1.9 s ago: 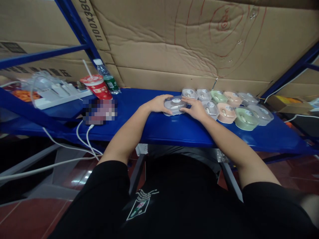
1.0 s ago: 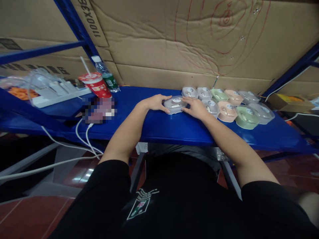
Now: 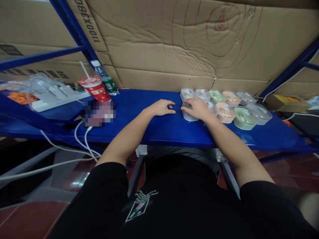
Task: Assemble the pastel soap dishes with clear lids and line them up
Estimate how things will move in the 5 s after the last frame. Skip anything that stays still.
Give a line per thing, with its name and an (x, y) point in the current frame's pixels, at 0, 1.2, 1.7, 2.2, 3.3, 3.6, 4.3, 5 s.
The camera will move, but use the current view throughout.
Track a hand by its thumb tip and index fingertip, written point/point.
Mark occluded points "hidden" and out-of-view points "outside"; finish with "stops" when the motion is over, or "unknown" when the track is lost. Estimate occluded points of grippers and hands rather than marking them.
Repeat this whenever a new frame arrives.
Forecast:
clear soap dish lid: (189, 109) (175, 109) (175, 103) (182, 92) (171, 101) (170, 110) (148, 98) (134, 95)
grey slotted soap dish body: (190, 114) (176, 113) (176, 107) (174, 103) stops
left hand: (175, 113)/(175, 105) (175, 119)/(176, 98) (169, 111)/(167, 93) (172, 109)/(166, 93) (163, 88)/(166, 98) (168, 105)/(169, 105) (152, 94)/(147, 93) (150, 96)/(147, 94)
right hand: (182, 108)/(181, 103) (174, 115)/(172, 106) (175, 113)/(175, 102) (182, 99)/(185, 88) (166, 121)/(157, 118) (171, 118)/(162, 112) (175, 116)/(173, 104) (174, 114)/(175, 105)

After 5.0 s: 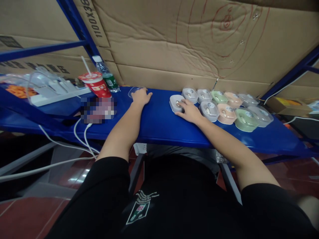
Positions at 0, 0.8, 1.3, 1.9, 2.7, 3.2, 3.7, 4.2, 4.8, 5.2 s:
clear soap dish lid: (136, 93) (144, 92) stops
grey slotted soap dish body: (177, 104) (175, 88) (174, 87) (180, 86) (172, 85) (164, 90) (160, 93) (158, 92) stops
cream soap dish tray: hidden hidden (174, 93) (164, 97) (172, 98) (176, 97) (173, 96) (167, 92) stops
left hand: (152, 94)/(149, 92) (173, 91)/(170, 88) (177, 94)/(172, 95) (165, 104)/(166, 102) (168, 90)/(168, 90) (167, 99)/(168, 96) (168, 97)/(164, 93) (167, 93)/(163, 90) (162, 101)/(158, 95) (162, 103)/(157, 97)
right hand: (176, 113)/(177, 104) (174, 92)/(174, 94) (179, 91)/(178, 95) (185, 88)/(184, 92) (165, 108)/(165, 97) (170, 110)/(173, 103) (170, 110)/(171, 101) (169, 113)/(167, 104) (170, 120)/(167, 113) (171, 123)/(168, 115)

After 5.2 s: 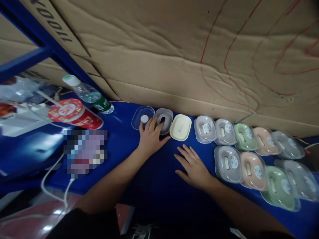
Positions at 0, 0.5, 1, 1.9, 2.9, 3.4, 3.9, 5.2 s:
clear soap dish lid: (205, 127) (205, 127) (205, 127) (205, 127) (193, 131) (175, 139) (130, 111) (129, 116)
grey slotted soap dish body: (205, 131) (205, 131) (205, 131) (205, 131) (205, 131) (205, 131) (193, 129) (191, 125)
left hand: (168, 135)/(163, 123) (171, 134)/(164, 118) (166, 130)/(162, 121) (156, 127)/(150, 115) (172, 134)/(171, 115) (161, 122)/(164, 117) (123, 110)/(115, 102) (136, 115)/(138, 111)
right hand: (177, 170)/(174, 156) (177, 167)/(176, 151) (175, 140)/(179, 127) (174, 136)/(182, 121) (193, 136)/(196, 123) (184, 143)/(181, 128) (192, 133)/(197, 124) (185, 137)/(192, 125)

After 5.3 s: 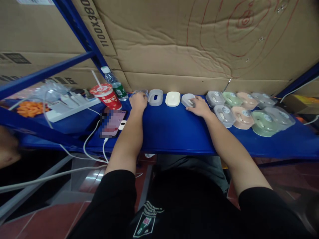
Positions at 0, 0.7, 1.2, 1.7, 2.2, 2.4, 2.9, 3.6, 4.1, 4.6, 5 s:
grey slotted soap dish body: (189, 100) (181, 91) (190, 91) (195, 91) (191, 91) (189, 90) (159, 83) (157, 95) (156, 93) (154, 96) (154, 96)
cream soap dish tray: hidden (179, 94) (185, 89) (168, 86) (173, 97) (174, 97) (173, 97) (173, 97) (173, 97) (171, 98) (169, 98)
clear soap dish lid: (216, 97) (216, 97) (216, 97) (216, 97) (216, 97) (216, 97) (216, 97) (200, 97) (189, 99) (190, 91) (162, 79)
grey slotted soap dish body: (215, 100) (215, 100) (215, 100) (215, 100) (215, 100) (215, 100) (215, 100) (198, 101) (188, 103) (185, 103) (185, 103)
left hand: (146, 98)/(146, 96) (185, 108)/(182, 105) (182, 102)/(180, 103) (169, 97)/(170, 96) (173, 105)/(175, 103) (179, 103)/(179, 98) (164, 96)/(164, 95) (156, 103)/(156, 100) (167, 102)/(164, 97) (172, 99)/(169, 87) (150, 83)/(151, 83)
right hand: (186, 109)/(190, 100) (185, 93)/(183, 91) (189, 90)/(184, 90) (201, 85)/(191, 89) (197, 87)/(187, 91) (196, 87)/(186, 89) (191, 96)/(199, 87) (191, 104)/(196, 95) (185, 106)/(186, 96) (186, 92)/(189, 86) (189, 90)/(187, 88)

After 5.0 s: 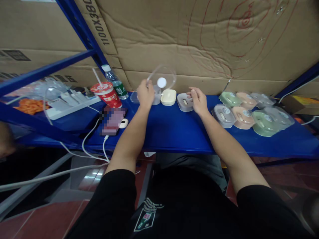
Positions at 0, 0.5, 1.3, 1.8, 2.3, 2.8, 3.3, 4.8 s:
clear soap dish lid: (162, 79) (139, 93) (139, 92) (136, 94) stops
grey slotted soap dish body: (185, 102) (184, 102) (184, 102) (187, 92) (173, 80) (153, 89) (153, 91) (153, 92)
cream soap dish tray: hidden hidden hidden (184, 105) (183, 103) (185, 103) (187, 97) (169, 94)
left hand: (150, 82)/(151, 83) (130, 90)/(127, 89) (142, 96)/(143, 94) (156, 89)/(155, 88) (174, 91)/(174, 93) (157, 94)/(157, 95) (158, 99)/(158, 95) (160, 98)/(157, 93)
right hand: (188, 89)/(186, 88) (184, 104)/(187, 99) (182, 108)/(183, 102) (185, 97)/(186, 94) (178, 105)/(177, 93) (182, 111)/(183, 102) (186, 102)/(185, 101) (170, 101)/(175, 93)

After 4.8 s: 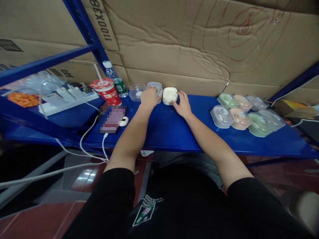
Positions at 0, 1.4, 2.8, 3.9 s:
clear soap dish lid: (222, 115) (222, 115) (190, 97) hidden
grey slotted soap dish body: (221, 119) (221, 119) (188, 100) (194, 90)
left hand: (160, 97)/(158, 92) (180, 105)/(181, 98) (180, 109)/(180, 100) (173, 94)/(174, 94)
right hand: (170, 100)/(176, 93) (192, 96)/(197, 95) (186, 103)/(194, 93) (193, 87)/(197, 88)

